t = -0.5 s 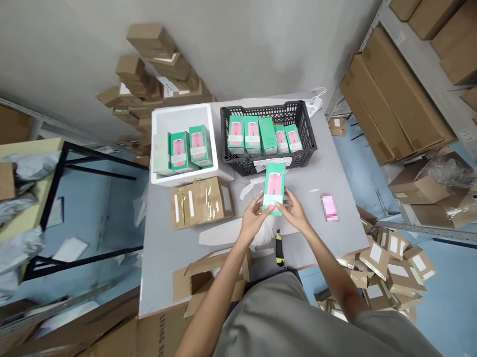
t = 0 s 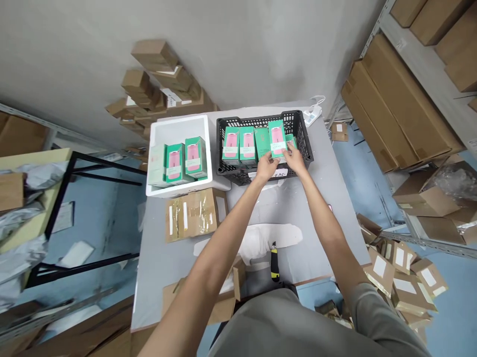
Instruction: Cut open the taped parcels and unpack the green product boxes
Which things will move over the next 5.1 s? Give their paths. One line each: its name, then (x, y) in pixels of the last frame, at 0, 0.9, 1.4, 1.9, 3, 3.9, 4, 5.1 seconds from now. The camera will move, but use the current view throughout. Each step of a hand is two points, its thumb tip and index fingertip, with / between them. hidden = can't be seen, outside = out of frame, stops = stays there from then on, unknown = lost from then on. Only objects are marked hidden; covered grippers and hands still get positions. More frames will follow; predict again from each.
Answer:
open small cardboard box: (224, 296) (224, 296) (217, 291) (227, 283) (217, 294) (231, 317) (237, 322) outside
clear bubble wrap: (253, 244) (253, 244) (230, 279) (236, 275) (225, 284) (240, 300) (247, 303) outside
left hand: (282, 159)/(279, 153) (234, 262)/(235, 252) (185, 297)/(186, 288) (187, 302)/(192, 290) (180, 299)/(177, 286) (189, 328)/(209, 306) (201, 333)/(219, 310) outside
right hand: (277, 147)/(279, 143) (279, 154)/(282, 152) (259, 253)/(263, 234) (260, 245)/(262, 239) (245, 277)/(247, 270) (257, 291)/(256, 281) (264, 298)/(263, 285) outside

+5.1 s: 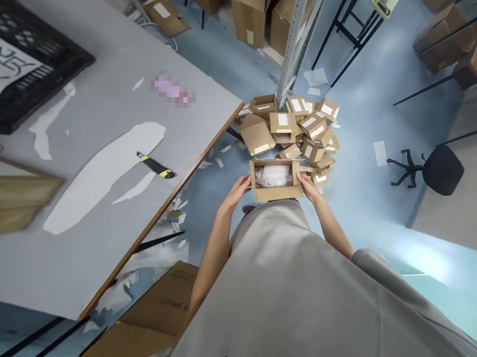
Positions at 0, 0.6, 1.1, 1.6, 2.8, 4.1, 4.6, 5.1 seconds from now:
open small cardboard box: (275, 179) (325, 147) hidden hidden hidden hidden hidden hidden
clear bubble wrap: (274, 176) (325, 148) hidden hidden hidden hidden hidden hidden
taped parcel with white labels: outside outside outside outside outside (80, 240) (108, 238) (91, 236)
left hand: (252, 176)/(253, 178) (314, 150)/(310, 150) (263, 164)/(260, 159) (125, 250)/(123, 240) outside (73, 274)/(35, 246) (108, 268)/(76, 262) (86, 268)/(80, 262)
right hand: (296, 173)/(294, 174) (350, 156)/(347, 160) (282, 146)/(282, 149) (135, 230)/(153, 219) outside/(2, 224) (84, 242)/(94, 216) (121, 241)/(127, 219) (86, 232)/(108, 222)

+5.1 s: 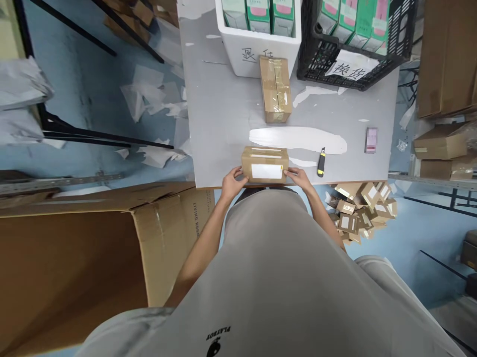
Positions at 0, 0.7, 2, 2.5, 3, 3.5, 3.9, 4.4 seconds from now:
left hand: (248, 177)/(242, 166) (248, 182)/(249, 177) (252, 175)/(250, 168) (244, 168)/(246, 167) (249, 172)/(248, 170) (242, 166)/(245, 168) (249, 178)/(250, 172) (242, 170)/(246, 175)
right hand: (282, 171)/(283, 171) (286, 178)/(286, 177) (283, 172)/(285, 171) (286, 163)/(285, 167) (284, 167)/(285, 168) (288, 162)/(287, 166) (282, 173)/(283, 169) (286, 165)/(285, 173)

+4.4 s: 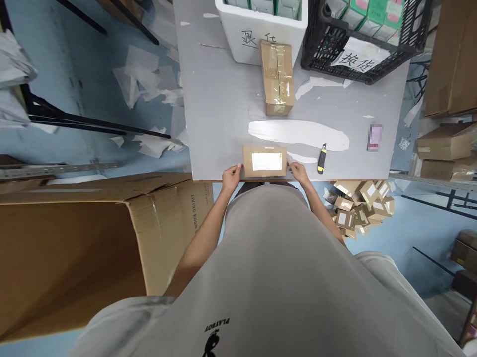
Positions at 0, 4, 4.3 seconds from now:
taped parcel with white labels: (265, 162) (298, 164) (295, 162)
left hand: (241, 164)/(244, 169) (307, 191)/(307, 177) (306, 190)/(304, 174)

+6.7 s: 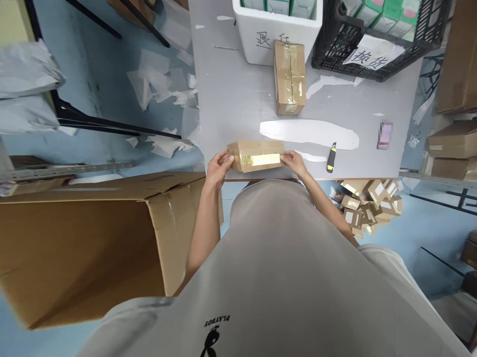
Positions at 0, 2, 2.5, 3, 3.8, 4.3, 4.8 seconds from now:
taped parcel with white labels: (257, 156) (276, 157) (276, 157) (281, 159) (291, 151) (290, 152) (291, 159)
taped brown parcel: (290, 77) (276, 82) (261, 89) stops
black and yellow utility knife: (331, 158) (331, 158) (331, 158) (331, 158) (330, 155) (320, 157) (319, 165)
left hand: (236, 156)/(230, 151) (279, 113)/(273, 107) (260, 108)/(253, 109) (265, 135)/(263, 146) (273, 158)/(272, 154) (272, 157)/(272, 150) (272, 164)/(273, 156)
right hand: (278, 156)/(280, 155) (277, 105)/(276, 101) (276, 107)/(276, 108) (299, 140)/(296, 152) (327, 152)/(331, 149) (317, 146)/(316, 150) (316, 153)/(312, 158)

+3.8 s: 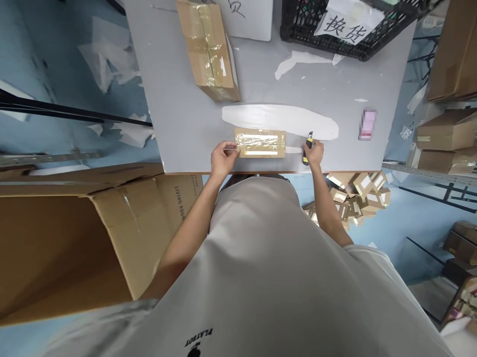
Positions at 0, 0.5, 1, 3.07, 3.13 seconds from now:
taped parcel with white labels: (259, 143) (260, 143) (260, 152) (252, 152) (254, 152)
black and yellow utility knife: (308, 148) (294, 150) (288, 159) hidden (279, 153)
right hand: (305, 145)/(310, 141) (292, 138)/(291, 142) (286, 146)/(285, 151) unknown

